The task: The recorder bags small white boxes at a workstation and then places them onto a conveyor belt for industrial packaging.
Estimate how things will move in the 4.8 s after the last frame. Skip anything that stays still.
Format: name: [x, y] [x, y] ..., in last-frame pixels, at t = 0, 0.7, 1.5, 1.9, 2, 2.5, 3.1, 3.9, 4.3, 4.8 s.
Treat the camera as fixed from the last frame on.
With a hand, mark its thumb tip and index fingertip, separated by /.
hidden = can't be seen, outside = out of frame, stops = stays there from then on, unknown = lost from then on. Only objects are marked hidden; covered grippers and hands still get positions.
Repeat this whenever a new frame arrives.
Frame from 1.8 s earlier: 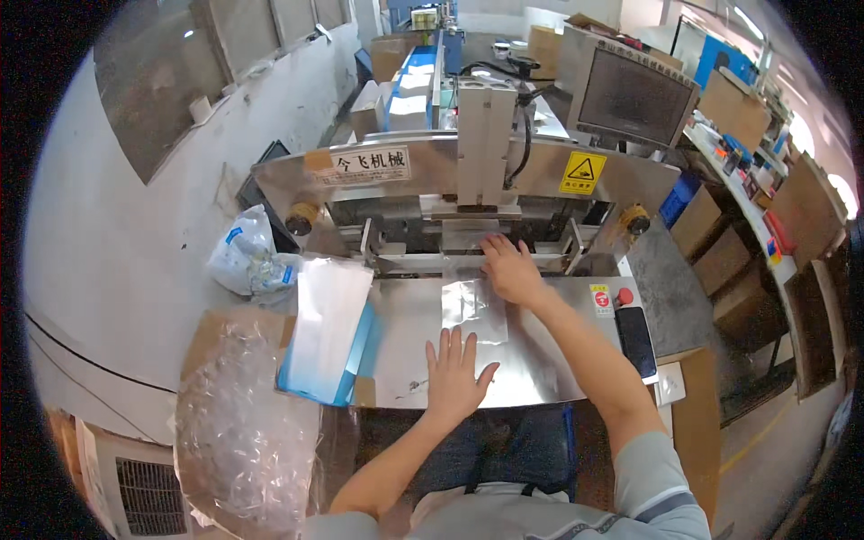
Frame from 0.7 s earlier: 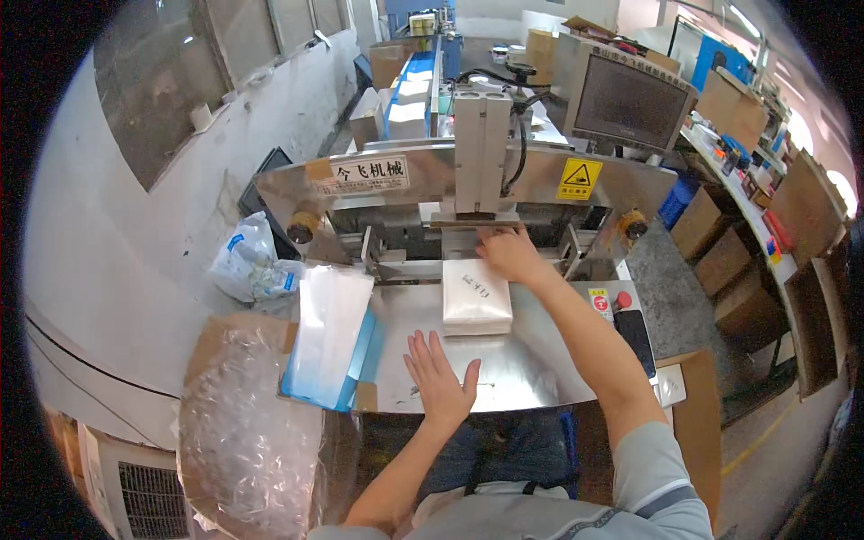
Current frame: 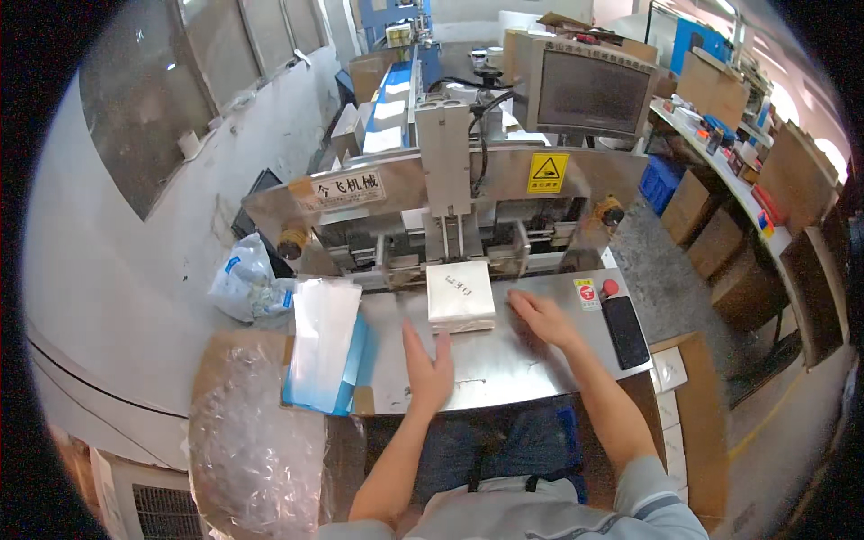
small white box: [460, 296] [511, 347] [672, 414] [666, 404] [666, 404] [666, 404] hidden hidden hidden hidden
clear plastic bag: [460, 296] [511, 347] [673, 414] hidden hidden hidden hidden hidden hidden hidden
clear plastic bag: hidden hidden hidden hidden hidden hidden [321, 329] [500, 422] [505, 408] [485, 387]
left hand: [452, 339]/[411, 321] [444, 303]/[451, 307] [469, 274]/[465, 280] [453, 283]/[436, 290] [444, 285]/[432, 290] [242, 390]/[238, 390] [294, 304]/[294, 306] [481, 413]/[480, 413] [502, 418]/[505, 405] [457, 385]/[450, 384]
right hand: [516, 302]/[512, 297] [530, 348]/[542, 316] [678, 416]/[681, 412] [661, 417]/[666, 408] [660, 412]/[664, 405] [681, 391]/[680, 386] [675, 339]/[683, 312] [522, 392]/[525, 388] [517, 420]/[515, 408] [531, 391]/[529, 388]

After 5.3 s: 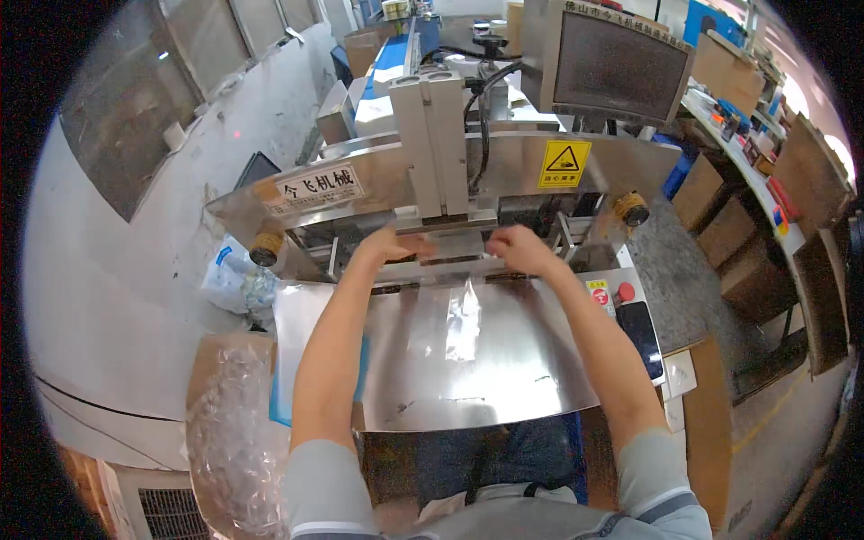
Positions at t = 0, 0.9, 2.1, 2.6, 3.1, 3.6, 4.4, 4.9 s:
small white box: hidden hidden [457, 303] [462, 302] [489, 350] [688, 376] [681, 417] hidden
clear plastic bag: [456, 297] [458, 303] [457, 303] [462, 302] [489, 350] [689, 376] [682, 417] hidden
left hand: [437, 253]/[432, 246] [488, 375]/[461, 347] [459, 366]/[415, 343] [440, 326]/[411, 310] [434, 333]/[441, 335] [486, 282]/[474, 286] [246, 382]/[237, 358] [304, 324]/[288, 317]
right hand: [492, 247]/[496, 247] [469, 274]/[471, 242] [506, 287]/[518, 256] [493, 295]/[509, 276] [512, 345]/[521, 306] [695, 401]/[721, 366] [686, 427]/[675, 434] [685, 415]/[688, 408]

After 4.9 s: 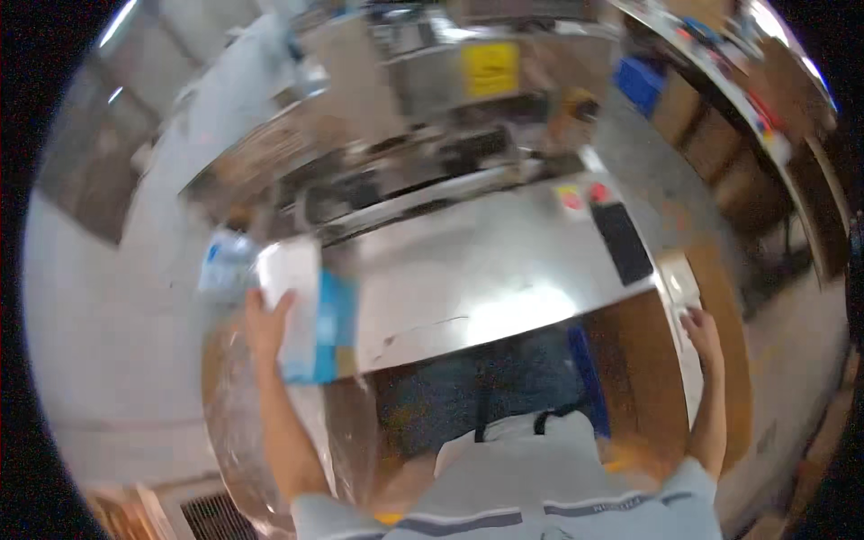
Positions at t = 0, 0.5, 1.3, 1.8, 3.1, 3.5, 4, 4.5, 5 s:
clear plastic bag: hidden [298, 285] [490, 339] [493, 334] [429, 223] [434, 229] stops
left hand: [291, 294]/[276, 292] [275, 274]/[276, 268] [474, 355]/[472, 354] [492, 353]/[496, 330] [400, 183]/[397, 184] [458, 297]/[432, 274] [462, 301]/[429, 281] [446, 297]/[395, 280] unknown
right hand: [691, 322]/[693, 315] [651, 278]/[653, 246] [507, 320]/[516, 317] [508, 345]/[512, 334] [449, 179]/[453, 178] [437, 206]/[433, 178] [433, 196]/[429, 169] [429, 181]/[428, 162] [475, 207]/[477, 182]

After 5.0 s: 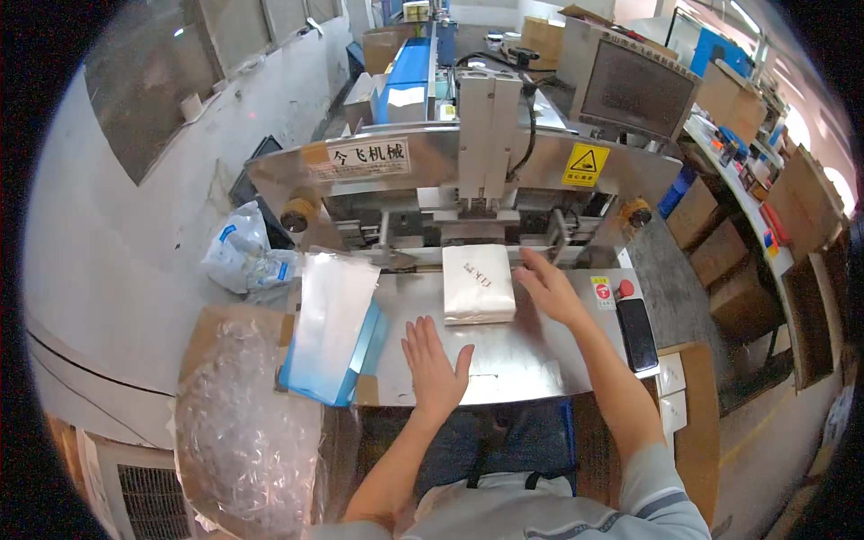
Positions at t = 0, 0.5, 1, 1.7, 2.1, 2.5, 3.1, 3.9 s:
small white box: [478, 283] [474, 284] [506, 335] [697, 432] [639, 453] hidden hidden hidden
clear plastic bag: [478, 283] [474, 284] [506, 335] [697, 432] [639, 453] hidden hidden hidden
clear plastic bag: hidden hidden hidden hidden hidden hidden [342, 303] [521, 387]
right hand: [524, 273]/[527, 250] [510, 279]/[519, 268] [530, 339]/[539, 305] [704, 441]/[724, 417] [642, 451]/[641, 452] [666, 412]/[667, 406] [647, 371]/[649, 357] [550, 375]/[555, 366]

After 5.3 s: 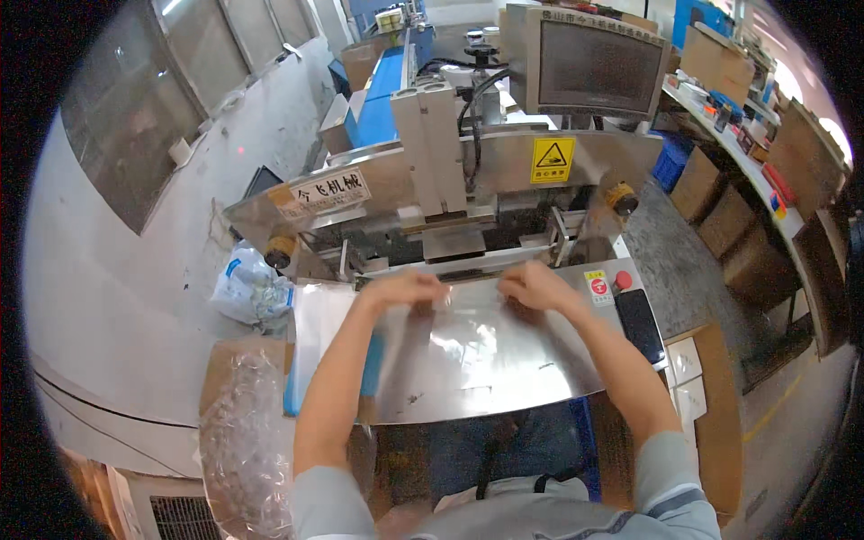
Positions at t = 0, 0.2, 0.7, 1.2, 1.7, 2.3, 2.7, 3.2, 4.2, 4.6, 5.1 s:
small white box: hidden hidden hidden hidden hidden [462, 297] [462, 297] [490, 337] [689, 438] [693, 434] hidden
clear plastic bag: [474, 328] [463, 292] [468, 292] [464, 294] [464, 296] [462, 297] [462, 297] [490, 336] [689, 438] [693, 434] hidden
left hand: [447, 294]/[442, 300] [443, 249]/[439, 254] [479, 329]/[460, 306] [484, 365]/[458, 342] [472, 362]/[435, 338] [462, 360]/[421, 337] [436, 313]/[414, 304] [439, 332]/[445, 330] [410, 301]/[409, 292] [248, 379]/[246, 373] [298, 313]/[286, 309]
right hand: [505, 290]/[510, 289] [496, 245]/[501, 247] [467, 275]/[470, 242] [461, 273]/[468, 240] [458, 251]/[469, 231] [499, 284]/[507, 253] [506, 298]/[518, 282] [509, 330]/[512, 299] [693, 443]/[698, 435] [686, 446]/[674, 459] [690, 390]/[689, 383]

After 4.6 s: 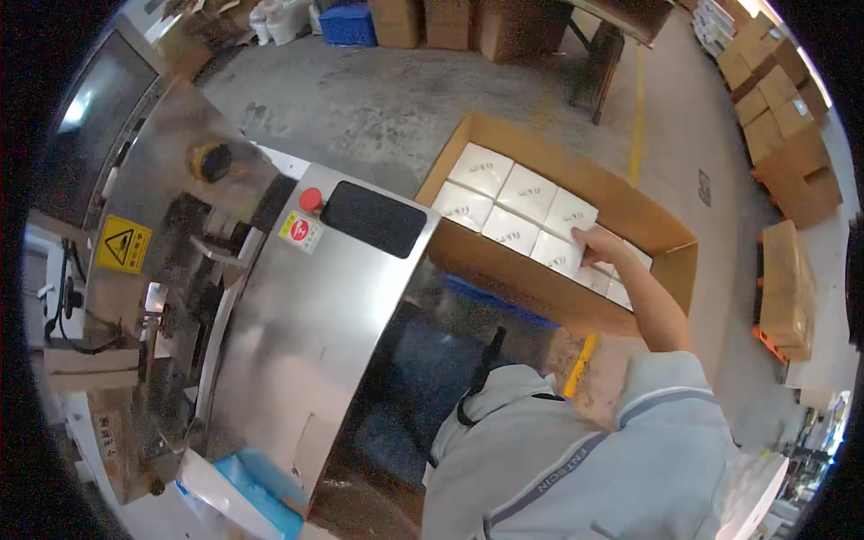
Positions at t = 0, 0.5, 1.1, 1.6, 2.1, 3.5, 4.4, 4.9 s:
clear plastic bag: hidden [240, 484] [234, 488] [240, 479] [245, 487] [262, 473] hidden hidden
left hand: outside [215, 495]/[213, 498] [211, 508]/[208, 507] [241, 490]/[240, 489] [242, 498]/[242, 499] [251, 503]/[250, 496] outside unknown
right hand: [578, 231]/[580, 248] [511, 202]/[507, 194] [416, 243]/[404, 225] [388, 290]/[373, 272] [401, 291]/[388, 273] [315, 412]/[295, 393] [373, 295]/[370, 280] [374, 310]/[374, 302]

